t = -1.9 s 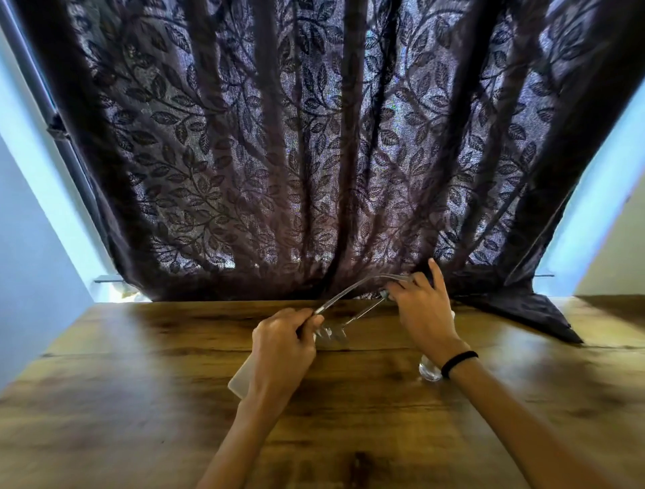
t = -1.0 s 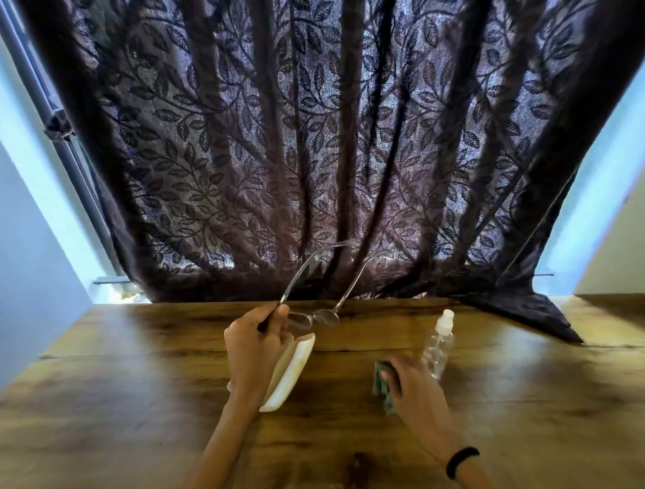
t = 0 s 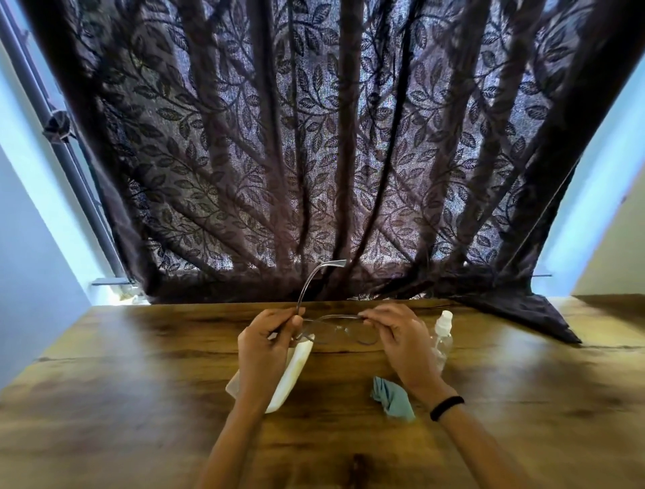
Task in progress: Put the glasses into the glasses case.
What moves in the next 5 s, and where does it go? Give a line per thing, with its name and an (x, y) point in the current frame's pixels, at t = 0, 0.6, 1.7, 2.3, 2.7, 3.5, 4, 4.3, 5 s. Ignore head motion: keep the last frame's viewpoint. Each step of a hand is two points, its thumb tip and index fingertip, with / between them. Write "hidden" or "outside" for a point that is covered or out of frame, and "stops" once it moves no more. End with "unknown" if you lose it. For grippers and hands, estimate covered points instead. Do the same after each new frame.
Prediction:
clear-framed eyeglasses: (336, 325) (339, 328) (305, 337) (269, 364) (274, 368) (280, 371) stops
left hand: (298, 319)/(302, 305) (294, 321)/(293, 303) (279, 373)/(282, 360) (268, 390)/(269, 381) (278, 402)/(281, 391) (279, 413)/(278, 400) (278, 411)/(278, 397) (275, 409)/(275, 396) (274, 405)/(277, 392)
right hand: (375, 319)/(361, 310) (384, 331)/(376, 329) (351, 317)/(345, 315) (302, 323)/(301, 325) (311, 332)/(310, 333) (314, 342)/(316, 342) (314, 338)/(300, 336) (315, 337)/(302, 337) (317, 340)/(304, 342)

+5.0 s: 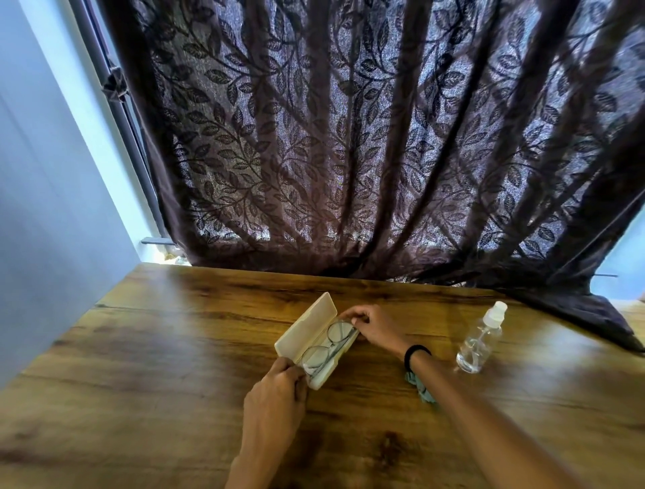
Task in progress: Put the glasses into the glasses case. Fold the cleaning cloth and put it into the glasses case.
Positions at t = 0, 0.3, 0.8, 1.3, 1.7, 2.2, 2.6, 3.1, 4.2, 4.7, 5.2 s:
clear-framed eyeglasses: (329, 346) (330, 346) (336, 345) (356, 347) stops
green cleaning cloth: (419, 387) (419, 387) (419, 387) (419, 387) (425, 382) (413, 369) (403, 350) (395, 327) (402, 378) (400, 372) (397, 369)
left hand: (310, 374)/(313, 363) (311, 369)/(312, 363) (312, 367)/(312, 362) (399, 342)/(396, 342) (418, 378)/(419, 360) (413, 343)/(420, 343) (407, 300)/(399, 322) (376, 286)/(382, 289) (377, 366)/(378, 354) (371, 343)/(372, 339) (373, 351)/(369, 331)
right hand: (353, 317)/(340, 318) (356, 317)/(339, 317) (367, 312)/(353, 308) (434, 294)/(425, 284) (426, 399)/(426, 370) (426, 339)/(425, 341) (414, 360)/(412, 349) (444, 309)/(436, 306) (436, 371)/(430, 371) (431, 353)/(435, 363) (430, 357)/(434, 357)

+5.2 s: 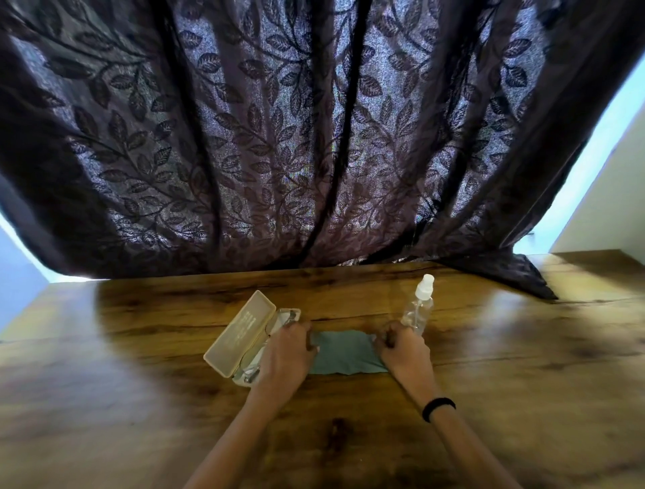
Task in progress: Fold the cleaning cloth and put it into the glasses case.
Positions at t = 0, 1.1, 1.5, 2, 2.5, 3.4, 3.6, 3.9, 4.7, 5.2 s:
green cleaning cloth: (346, 353) (347, 359) (341, 357) (345, 352) (344, 352) (320, 355) (328, 353) (324, 352) (253, 326) (254, 333)
left hand: (318, 340)/(313, 320) (322, 382)/(326, 362) (317, 348)/(317, 334) (319, 336)/(317, 326) (355, 377)/(352, 350) (306, 340)/(307, 338) (320, 356)/(324, 327) (329, 369)/(326, 335) (247, 328)/(242, 320) (242, 334)/(243, 325)
right hand: (373, 336)/(377, 336) (382, 367)/(377, 365) (362, 355)/(366, 353) (377, 336)/(372, 321) (366, 350)/(371, 349) (338, 324)/(340, 328) (335, 349)/(344, 349) (333, 348)/(336, 346) (261, 308)/(265, 309) (261, 315)/(267, 316)

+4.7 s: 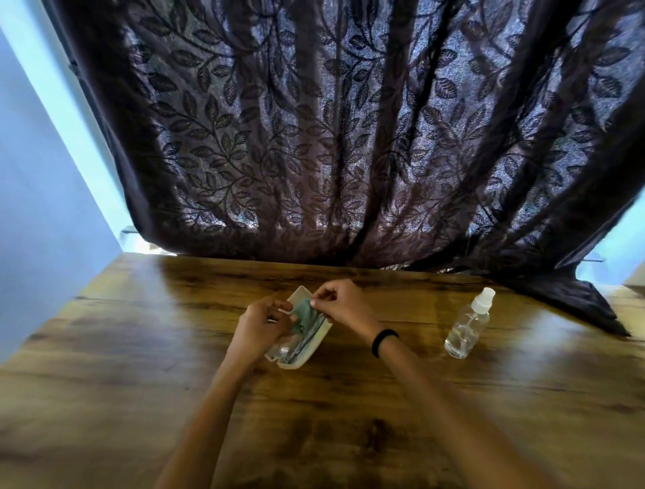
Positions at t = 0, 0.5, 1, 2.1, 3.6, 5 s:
green cleaning cloth: (304, 316) (303, 323) (307, 324) (316, 330) (319, 334) hidden
translucent white glasses case: (298, 331) (298, 331) (296, 329) (306, 336) (308, 338) (327, 338)
left hand: (296, 317)/(292, 309) (289, 322)/(291, 313) (280, 304)/(283, 315) (303, 315)/(302, 315) (308, 318)/(304, 315) (340, 343)/(310, 308)
right hand: (310, 299)/(313, 301) (308, 307)/(313, 308) (311, 307)/(313, 300) (309, 326)/(312, 309) (311, 327)/(321, 312) (331, 317)/(335, 317)

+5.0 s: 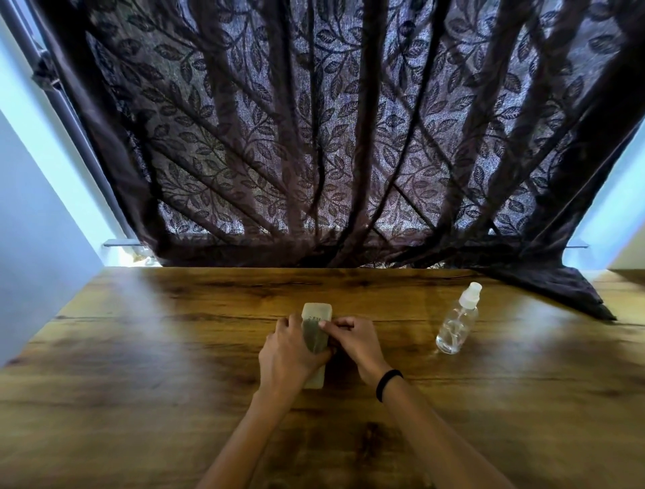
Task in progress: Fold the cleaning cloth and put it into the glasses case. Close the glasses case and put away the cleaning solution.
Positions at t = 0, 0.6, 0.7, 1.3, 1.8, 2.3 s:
translucent white glasses case: (315, 344) (310, 327) (310, 326) (312, 335) stops
clear spray bottle with white cap: (459, 320) (459, 320) (459, 320) (459, 320) (451, 319) (342, 269)
left hand: (331, 346)/(299, 312) (327, 326)/(293, 301) (327, 326)/(295, 300) (434, 317)/(407, 277) (461, 320)/(440, 306) (348, 269)/(334, 264)
right hand: (320, 321)/(325, 320) (317, 304)/(320, 309) (317, 303)/(323, 306) (435, 248)/(438, 245) (444, 299)/(453, 288) (338, 251)/(342, 237)

